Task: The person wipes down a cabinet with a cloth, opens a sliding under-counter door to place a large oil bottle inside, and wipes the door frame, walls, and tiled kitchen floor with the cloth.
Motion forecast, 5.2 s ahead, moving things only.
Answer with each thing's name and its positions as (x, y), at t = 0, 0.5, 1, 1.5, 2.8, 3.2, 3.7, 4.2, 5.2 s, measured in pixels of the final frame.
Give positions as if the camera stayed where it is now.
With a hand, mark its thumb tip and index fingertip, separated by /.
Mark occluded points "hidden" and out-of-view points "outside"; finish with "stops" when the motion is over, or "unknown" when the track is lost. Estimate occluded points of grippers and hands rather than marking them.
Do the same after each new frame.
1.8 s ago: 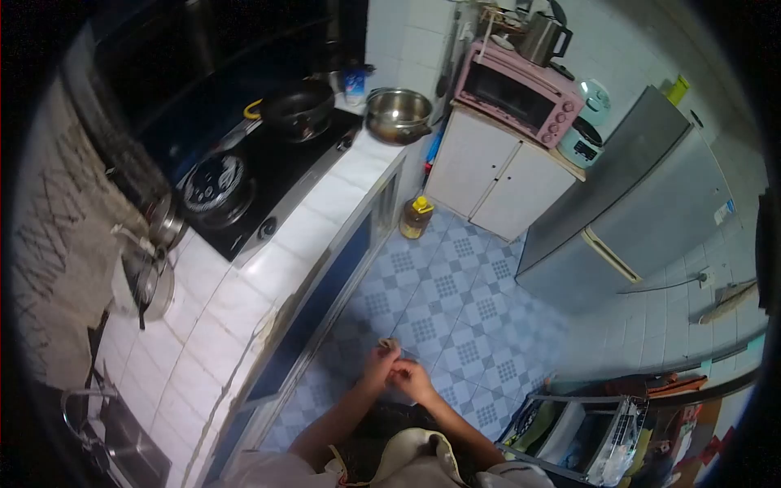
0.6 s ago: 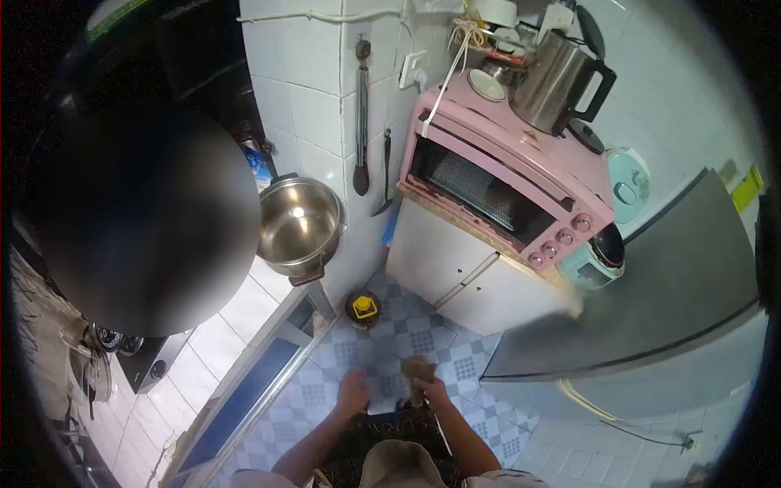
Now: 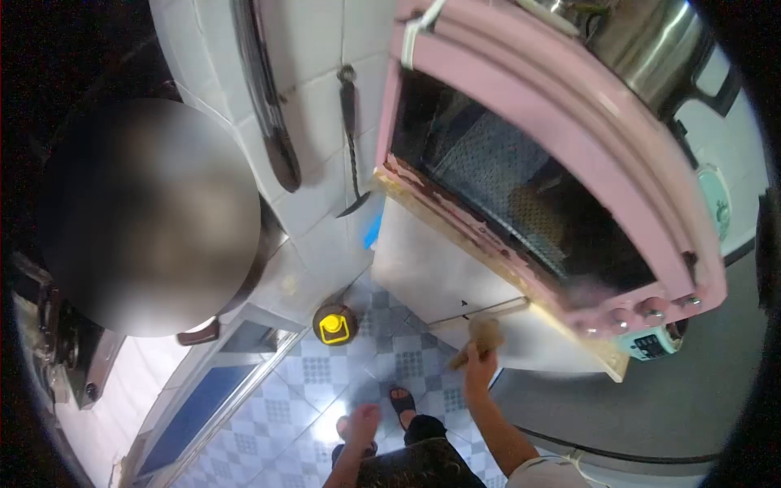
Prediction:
brown cloth: (483, 337) (489, 272) (444, 283) (390, 258) (412, 299) (414, 285) (439, 314) (494, 333) (501, 342)
left hand: (376, 412)/(372, 409) (404, 352)/(404, 348) (383, 364)/(380, 357) (373, 363)/(370, 356) (374, 361)/(373, 358) (373, 365)/(372, 360) (388, 364)/(388, 359) (430, 367)/(431, 360) (455, 314)/(463, 310)
right hand: (470, 345)/(482, 336) (459, 267)/(474, 262) (434, 293)/(432, 282) (386, 266)/(377, 255) (413, 307)/(403, 297) (409, 296)/(404, 283) (434, 326)/(435, 317) (484, 340)/(481, 328) (489, 349)/(487, 342)

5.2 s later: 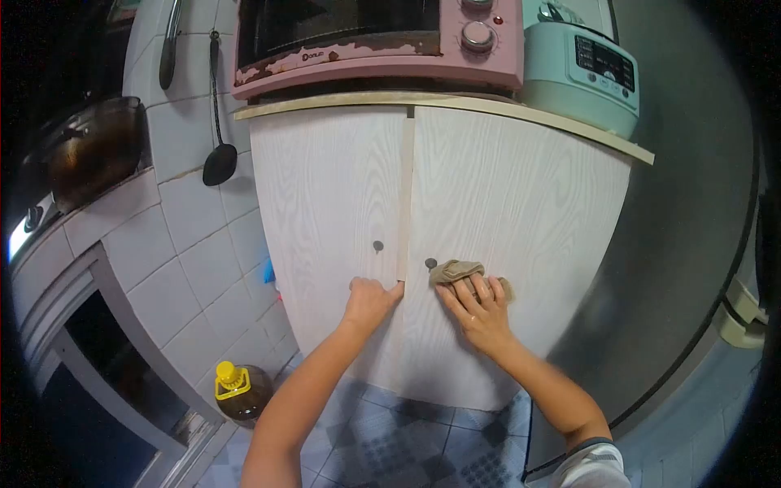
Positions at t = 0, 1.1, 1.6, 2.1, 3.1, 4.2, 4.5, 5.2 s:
brown cloth: (466, 276) (465, 146) (459, 257) (527, 143) (587, 196) (404, 348) (413, 346) (309, 390)
left hand: (385, 295)/(395, 285) (394, 326)/(376, 292) (392, 335)/(379, 294) (382, 339)/(380, 300) (380, 344)/(386, 323) (244, 401)/(236, 389) (176, 410)/(170, 402) (158, 420)/(156, 421)
right hand: (460, 307)/(443, 286) (449, 182)/(435, 146) (458, 284)/(440, 265) (513, 178)/(500, 142) (562, 214)/(574, 180) (405, 361)/(393, 350) (405, 365)/(395, 349) (305, 397)/(304, 394)

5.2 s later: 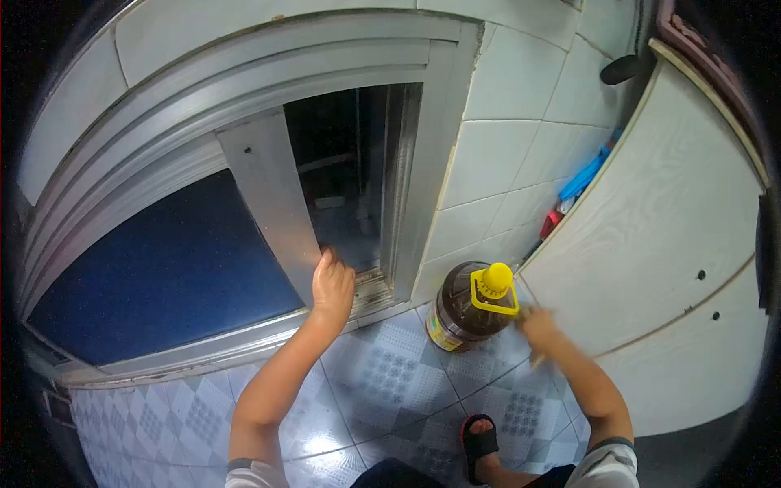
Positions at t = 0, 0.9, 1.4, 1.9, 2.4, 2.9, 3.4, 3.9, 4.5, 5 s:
brown cloth: (531, 327) (514, 346) (510, 349) (509, 347) (505, 342) (511, 347) (406, 387) (369, 251) (336, 232) (297, 253)
large oil bottle with yellow cap: (472, 305) (468, 305) (470, 307) (467, 305) (469, 307) (455, 305) (341, 366) (256, 385) (242, 366) (244, 366)
sliding door with blue panel: (177, 268) (104, 309) (100, 315) stops
translucent plastic bag: hidden (262, 241) (256, 240) (233, 228) (247, 242) stops
left hand: (344, 276)/(336, 275) (237, 300)/(227, 290) (296, 293)/(293, 292) (184, 214)/(184, 211) (341, 264)/(335, 239) (501, 322)/(493, 313) (348, 383)/(335, 379) (261, 433)/(255, 427) (258, 417)/(252, 419) (258, 405)/(254, 411)
right hand: (523, 331)/(520, 326) (501, 328)/(496, 310) (502, 328)/(499, 313) (500, 325)/(497, 313) (499, 326)/(499, 302) (477, 326)/(476, 302) (393, 374)/(375, 360) (358, 244)/(372, 236) (318, 239)/(324, 229) (282, 255)/(286, 242)

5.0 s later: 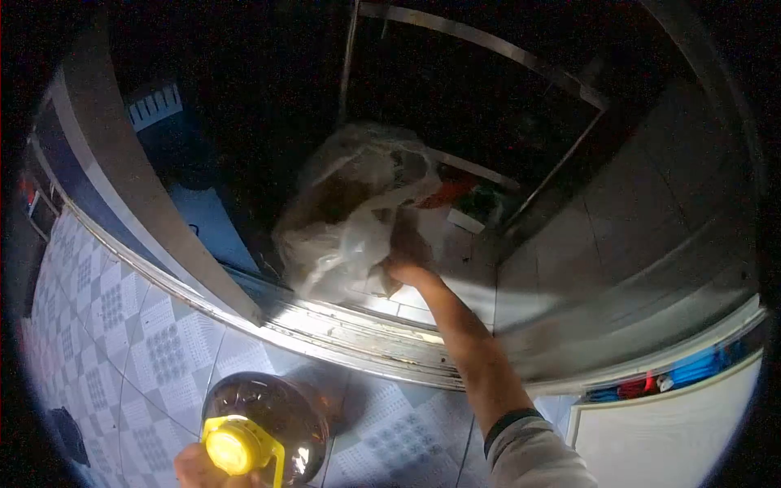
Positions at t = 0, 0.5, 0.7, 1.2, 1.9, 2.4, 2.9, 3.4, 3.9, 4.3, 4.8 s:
brown cloth: (400, 259) (455, 284) (472, 267) (430, 297) (437, 280) (408, 237) (425, 303) (463, 322) (489, 318) (525, 258) (495, 318)
large oil bottle with yellow cap: (262, 432) (262, 438) (259, 435) (266, 439) (259, 436) (257, 426) (262, 444) (263, 445) (261, 447) (249, 442) (240, 444)
right hand: (381, 250)/(394, 236) (444, 280)/(455, 275) (449, 249)/(461, 243) (420, 307)/(422, 295) (407, 283)/(424, 267) (389, 227)/(405, 208) (409, 306)/(419, 300) (444, 317)/(448, 311) (465, 320)/(471, 315) (508, 253)/(524, 239) (492, 305)/(505, 294)

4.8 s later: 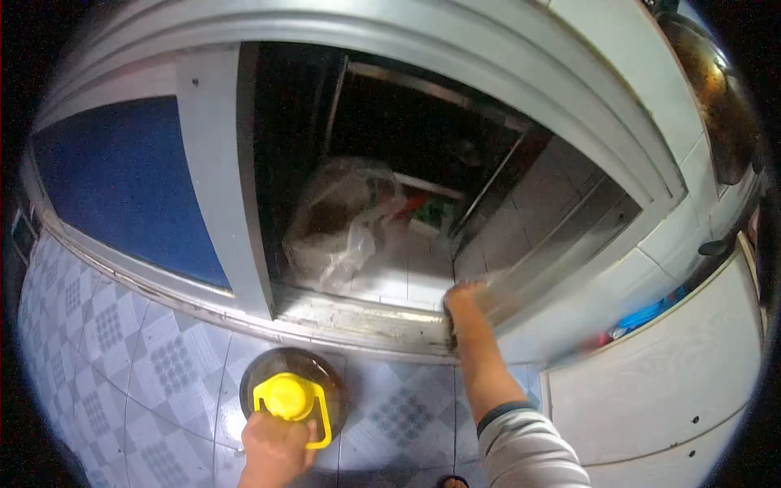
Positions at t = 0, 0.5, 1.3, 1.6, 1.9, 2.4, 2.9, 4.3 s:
brown cloth: (456, 300) (435, 293) (386, 252) (406, 295) (409, 297) (406, 413) (413, 411) (413, 411)
large oil bottle with yellow cap: (292, 395) (294, 395) (295, 397) (295, 395) (295, 398) (301, 403) (331, 433) (451, 238)
left hand: (309, 428)/(297, 446) (309, 423)/(299, 442) (308, 425)/(295, 443) (311, 428)/(301, 442) (308, 442)/(309, 436) (322, 440)/(311, 451) outside (480, 248)/(491, 218)
right hand: (452, 291)/(461, 282) (426, 284)/(448, 284) (369, 271)/(383, 245) (391, 303)/(394, 294) (404, 295)/(405, 290) (392, 425)/(392, 399) (391, 428)/(338, 417) (483, 265)/(458, 236)

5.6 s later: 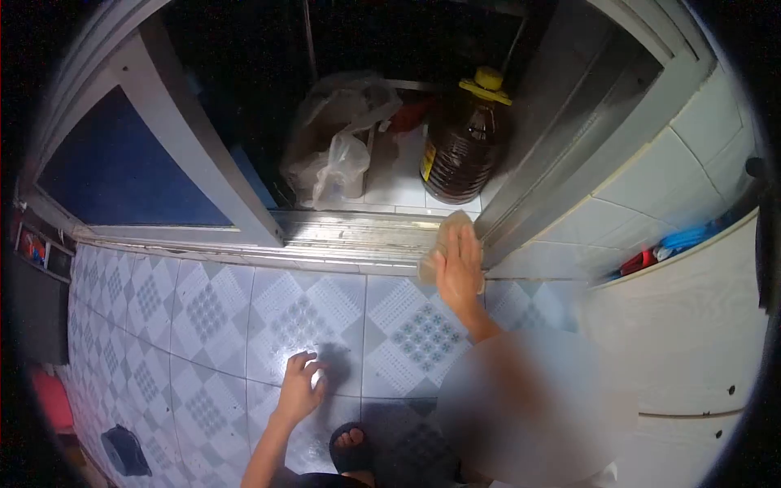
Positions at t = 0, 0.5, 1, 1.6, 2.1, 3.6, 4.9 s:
brown cloth: (449, 244) (338, 235) (293, 224) (459, 252) (367, 241) (402, 274) (508, 298)
left hand: (323, 379)/(324, 366) (283, 323)/(268, 299) (234, 165)/(183, 157) (225, 234)/(181, 218) (249, 309)/(229, 286) (266, 330)/(254, 309) (355, 358)/(355, 338)
right hand: (437, 257)/(451, 234) (333, 255)/(335, 233) (296, 242)/(290, 218) (447, 280)/(444, 262) (374, 258)/(360, 236) (395, 284)/(376, 272) (510, 299)/(507, 283)

